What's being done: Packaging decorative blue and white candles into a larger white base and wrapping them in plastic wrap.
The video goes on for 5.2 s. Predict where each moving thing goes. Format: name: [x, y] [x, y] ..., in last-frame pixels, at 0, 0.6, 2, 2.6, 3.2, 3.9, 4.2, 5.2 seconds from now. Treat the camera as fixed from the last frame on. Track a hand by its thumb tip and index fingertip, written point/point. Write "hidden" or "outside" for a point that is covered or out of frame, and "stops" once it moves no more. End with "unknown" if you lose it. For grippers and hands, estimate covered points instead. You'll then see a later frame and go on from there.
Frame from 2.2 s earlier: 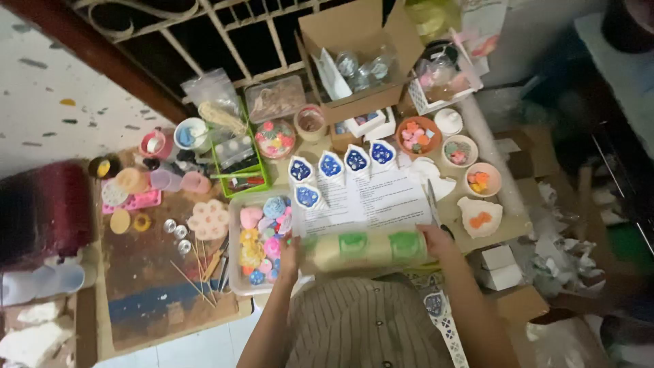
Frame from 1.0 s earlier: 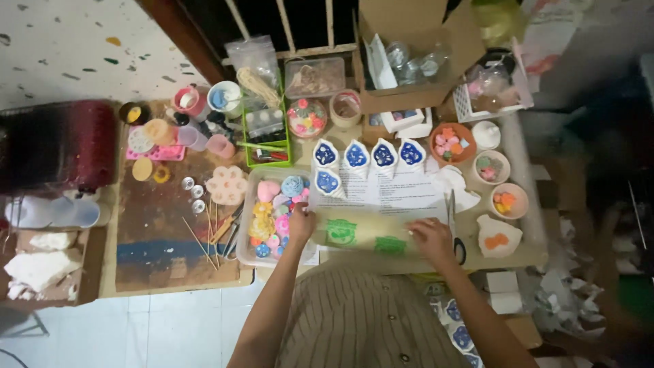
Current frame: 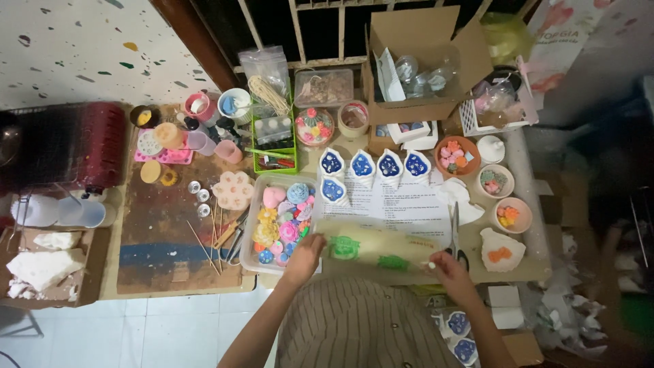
roll of plastic wrap with green labels: [374, 254] [378, 260] [371, 240] [364, 233] [376, 234] [372, 230] stops
blue and white seashell candle: [333, 190] [333, 190] [333, 190] [333, 190] [333, 190] [330, 185] [349, 183] [381, 182]
green pen-shaped craft knife: hidden hidden hidden [295, 219] [289, 228] [287, 227] [289, 232] [295, 246]
left hand: [318, 248]/[323, 243] [305, 250]/[307, 246] [305, 243]/[306, 240] [306, 237]/[305, 234] [326, 233]/[329, 229] [323, 234]/[324, 232] [319, 233]/[324, 230] [335, 206]/[336, 200]
right hand: [431, 265]/[431, 263] [454, 286]/[452, 282] [352, 204]/[359, 194] [377, 198]/[379, 189] [435, 247]/[445, 254] [325, 198]/[336, 174] [345, 190]/[353, 176] [406, 166]/[372, 170]

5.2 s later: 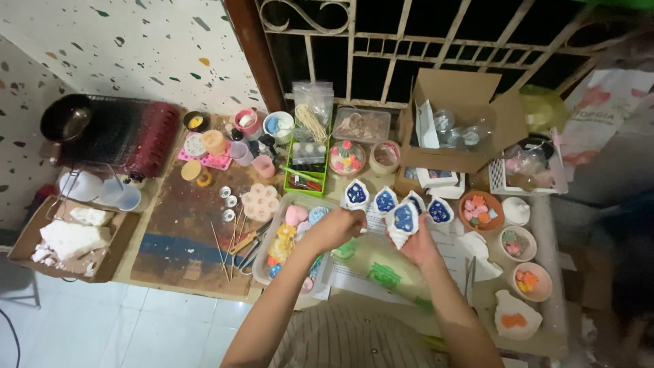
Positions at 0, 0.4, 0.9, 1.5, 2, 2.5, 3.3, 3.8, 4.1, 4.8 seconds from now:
blue and white seashell candle: [403, 222] [384, 231] [378, 237] [386, 230] [384, 235] [385, 226] [385, 232] [381, 237] [378, 236] [381, 231]
black-handled scissors: [469, 286] [469, 286] [469, 286] [469, 286] [469, 286] [469, 286] [469, 286] [469, 286] [469, 286] [461, 307]
left hand: [360, 233]/[361, 227] [368, 217]/[372, 213] [379, 194]/[382, 192] [388, 210]/[393, 207] [383, 234]/[388, 236] [387, 225]/[382, 230] [386, 219]/[386, 227] [383, 223]/[384, 229] [379, 220]/[380, 225] [380, 216]/[385, 220]
right hand: [429, 211]/[396, 209] [399, 226]/[391, 214] [390, 239]/[381, 218] [396, 237]/[397, 211] [397, 236]/[386, 226] [398, 229]/[386, 228] [430, 269]/[433, 264] [450, 276]/[450, 270] [484, 281]/[477, 276] [461, 325]/[464, 330]

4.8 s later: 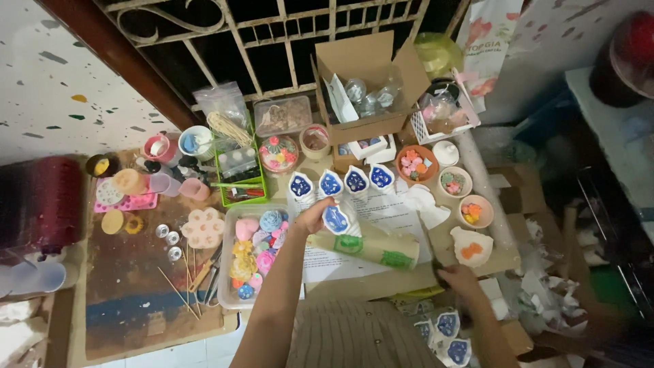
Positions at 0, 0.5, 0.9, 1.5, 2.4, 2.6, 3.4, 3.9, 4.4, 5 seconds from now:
blue and white seashell candle: [338, 219] [343, 213] [343, 213] [343, 209] [336, 202] [336, 201] [331, 193] [342, 173] [375, 175] [364, 194]
black-handled scissors: [433, 256] [422, 242] [430, 250] [426, 254] [394, 257] [389, 250] [329, 245] [429, 246] [449, 271] [449, 271]
left hand: [335, 202]/[340, 203] [338, 196]/[344, 197] [338, 196]/[343, 195] [336, 191]/[342, 192] [328, 184]/[333, 184] [326, 183]/[335, 186] [320, 176]/[332, 178] [319, 164]/[343, 160] [349, 178]/[366, 166] [332, 185]/[360, 181]
right hand: [438, 272]/[442, 274] [439, 260]/[448, 233] [447, 264]/[453, 249] [443, 272]/[448, 248] [401, 276]/[406, 256] [402, 264]/[410, 243] [338, 252]/[344, 243] [424, 257]/[436, 256] [451, 195]/[408, 181] [437, 201]/[407, 189]

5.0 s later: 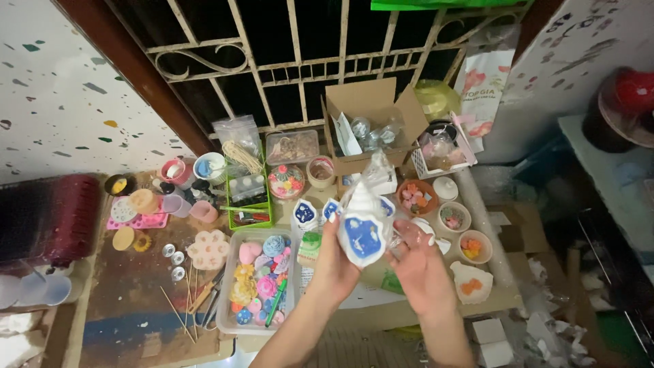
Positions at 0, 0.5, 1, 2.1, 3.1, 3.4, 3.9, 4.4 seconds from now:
blue and white seashell candle: [364, 227] [355, 235] [346, 241] [353, 249] [345, 248] [344, 246] [342, 235] [364, 264]
left hand: [334, 216]/[361, 214] [324, 221]/[350, 211] [314, 230]/[340, 217] [322, 235]/[362, 220] [329, 225]/[355, 226] [316, 225]/[351, 225] [308, 227]/[340, 212] [363, 271]/[360, 233]
right hand: [432, 237]/[405, 224] [433, 271]/[394, 241] [396, 243]/[394, 239] [378, 238]/[373, 226] [366, 261]/[361, 258] [371, 269]/[372, 270] [360, 298]/[366, 265] [412, 262]/[388, 233]

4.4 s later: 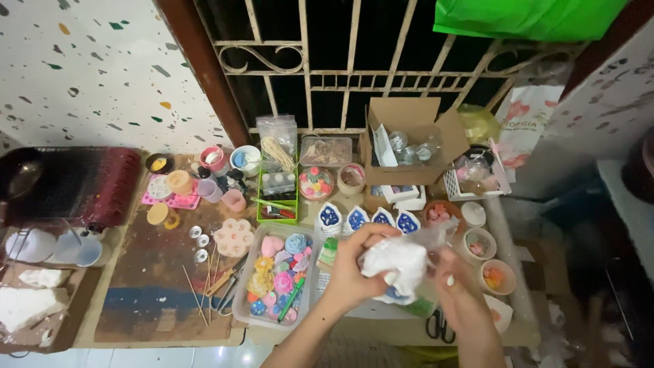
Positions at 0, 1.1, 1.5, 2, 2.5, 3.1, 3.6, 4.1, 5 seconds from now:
blue and white seashell candle: [394, 268] [382, 315] [356, 278] [368, 285] [399, 284] [362, 268] [360, 278] [361, 302] [364, 307]
left hand: [394, 274]/[394, 237] [377, 346]/[401, 269] [340, 290]/[383, 271] [342, 283]/[377, 261] [333, 264]/[323, 201] [370, 288]/[363, 238] [370, 311]/[365, 248] [363, 333]/[368, 271] [361, 352]/[375, 247]
right hand: [444, 273]/[421, 242] [399, 286]/[378, 277] [419, 286]/[422, 266] [401, 322]/[402, 276] [414, 311]/[412, 277] [413, 323]/[420, 256] [399, 305]/[408, 300] [408, 261]/[416, 258] [405, 302]/[406, 290]

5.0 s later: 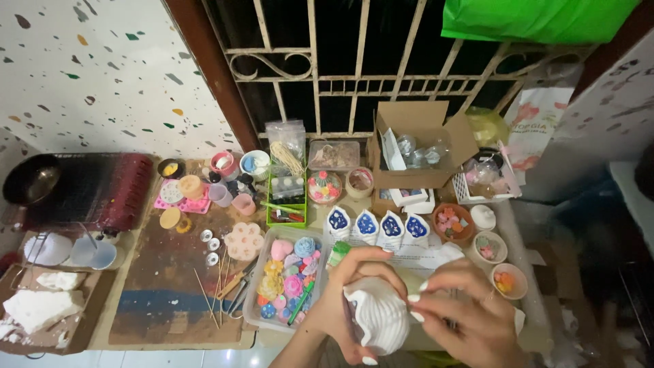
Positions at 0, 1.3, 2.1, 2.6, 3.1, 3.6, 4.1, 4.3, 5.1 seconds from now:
blue and white seashell candle: [377, 314] [384, 293] [393, 327] [386, 295] [399, 308] [395, 316] [383, 279] [388, 273] [403, 269]
left hand: [376, 359]/[388, 253] [381, 312]/[398, 237] [396, 360]/[407, 301] [401, 330]/[398, 253] [409, 340]/[413, 282] [408, 352]/[394, 284] [366, 278]/[394, 233] [362, 245]/[407, 242] [383, 242]/[415, 251]
right hand: [419, 309]/[420, 297] [422, 300]/[418, 289] [421, 302]/[421, 298] [421, 283]/[413, 276] [441, 305]/[423, 279] [410, 301]/[418, 297] [458, 288]/[449, 275] [430, 291]/[447, 259] [436, 282]/[434, 270]

